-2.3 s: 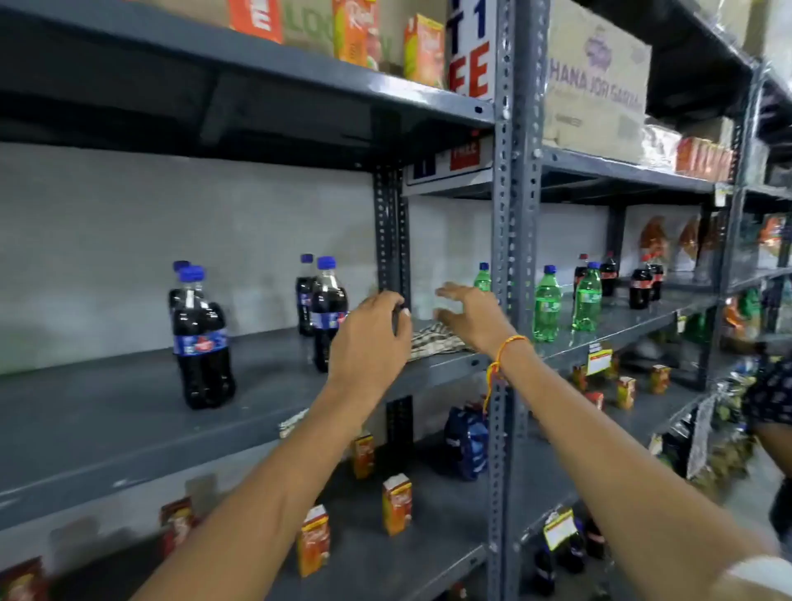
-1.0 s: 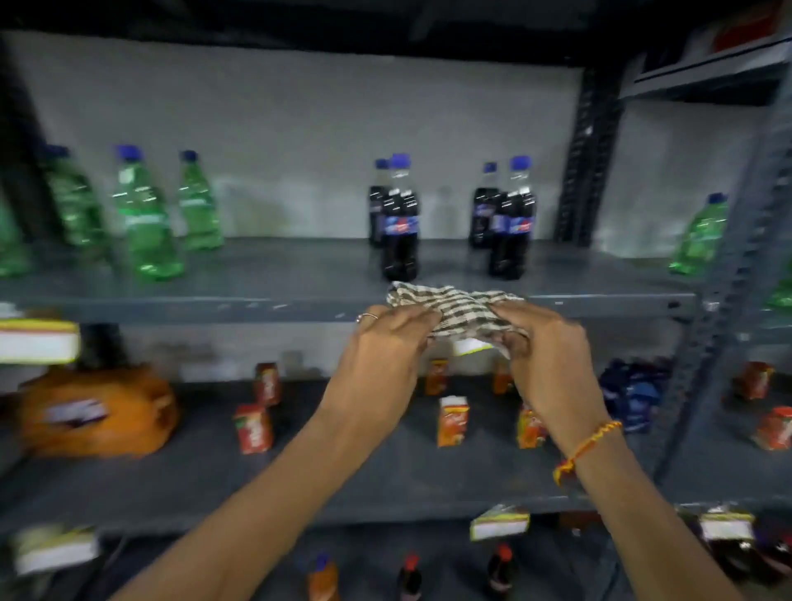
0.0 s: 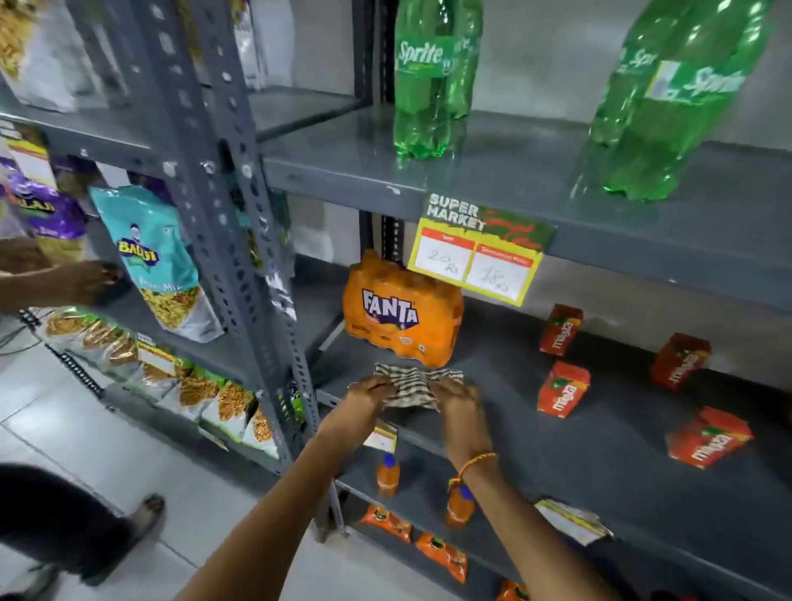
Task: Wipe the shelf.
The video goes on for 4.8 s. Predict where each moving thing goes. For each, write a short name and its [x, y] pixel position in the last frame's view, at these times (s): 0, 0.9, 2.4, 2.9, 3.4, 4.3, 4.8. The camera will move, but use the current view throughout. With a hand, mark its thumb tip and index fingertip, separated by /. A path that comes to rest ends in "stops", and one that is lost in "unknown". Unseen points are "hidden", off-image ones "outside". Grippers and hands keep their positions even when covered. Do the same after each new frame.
checkered rag: [416, 385] [414, 388] [525, 451] [608, 469] [767, 590] outside outside
left hand: [368, 414]/[387, 398] [362, 380]/[361, 361] [450, 416]/[446, 393] [527, 459]/[523, 428] [588, 474]/[571, 445] [718, 525]/[660, 477] outside/[735, 508]
right hand: [444, 415]/[430, 390] [400, 396]/[387, 372] [539, 457]/[517, 442] [595, 471]/[590, 447] [739, 568]/[707, 539] outside/[771, 523] outside

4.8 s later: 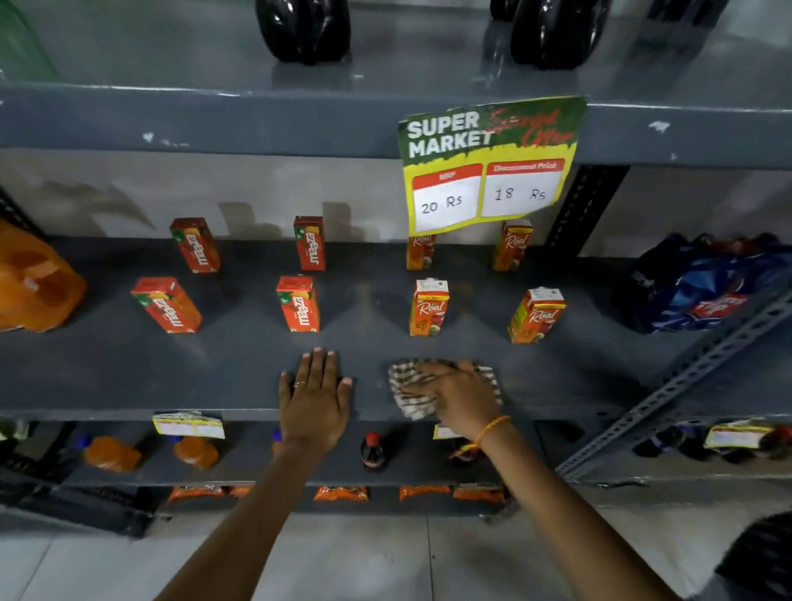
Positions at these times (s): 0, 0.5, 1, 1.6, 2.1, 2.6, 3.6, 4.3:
checkered rag: [439, 388] [437, 373] [523, 385] [613, 292] [552, 271] [587, 383] [486, 286] [474, 333]
left hand: [344, 379]/[331, 354] [377, 379]/[364, 355] [464, 390]/[455, 359] [496, 376]/[484, 361] [491, 373]/[484, 361] [491, 374]/[483, 361] [409, 369]/[409, 367] [409, 369]/[407, 366]
right hand: [440, 396]/[404, 387] [443, 382]/[403, 374] [524, 393]/[494, 365] [612, 312]/[608, 290] [548, 281]/[551, 252] [564, 399]/[583, 360] [454, 279]/[457, 283] [461, 343]/[464, 308]

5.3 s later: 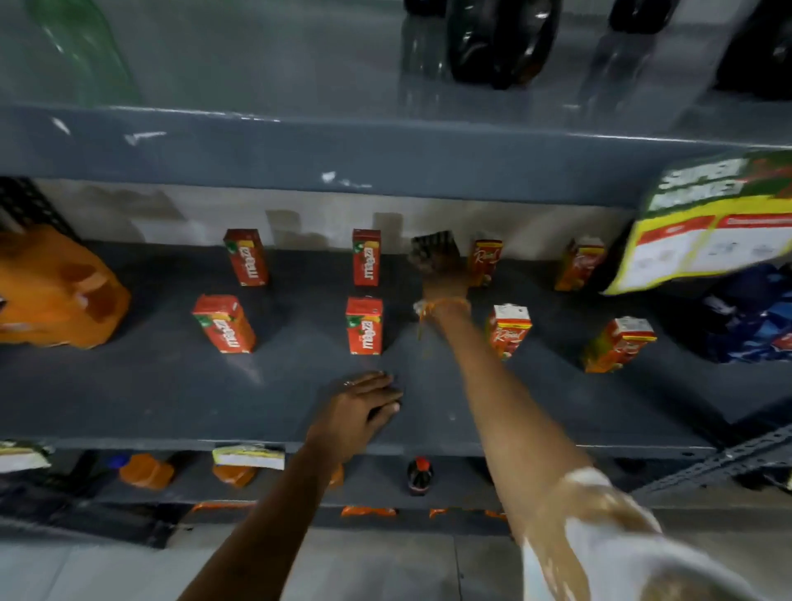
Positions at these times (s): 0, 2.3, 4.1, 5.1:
checkered rag: [436, 254] [320, 283] [181, 301] [91, 373]
left hand: [401, 402]/[398, 394] [173, 411]/[198, 390] [87, 406]/[104, 384] outside
right hand: [428, 304]/[428, 303] [302, 306]/[299, 270] [165, 324]/[166, 287] [78, 406]/[63, 363]

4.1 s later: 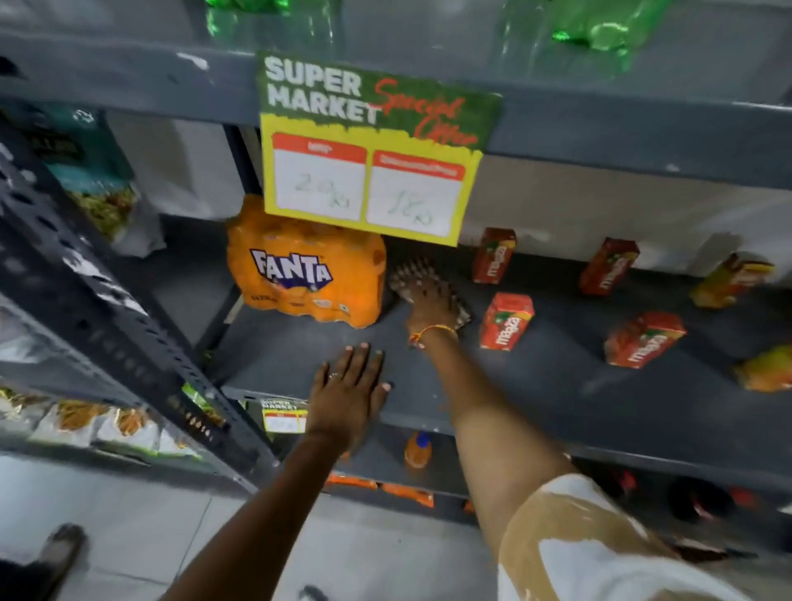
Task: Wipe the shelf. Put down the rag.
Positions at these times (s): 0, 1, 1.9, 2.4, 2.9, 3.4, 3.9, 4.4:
checkered rag: [427, 292] [383, 354] [380, 437] [381, 380] [394, 376] outside hidden outside
left hand: [384, 385]/[375, 364] [277, 381]/[272, 348] [285, 381]/[284, 349] [338, 346]/[338, 344] [360, 357]/[350, 344] outside unknown
right hand: [413, 313]/[410, 277] [373, 383]/[357, 341] [408, 458]/[354, 441] [387, 369]/[397, 350] [423, 369]/[440, 366] outside unknown

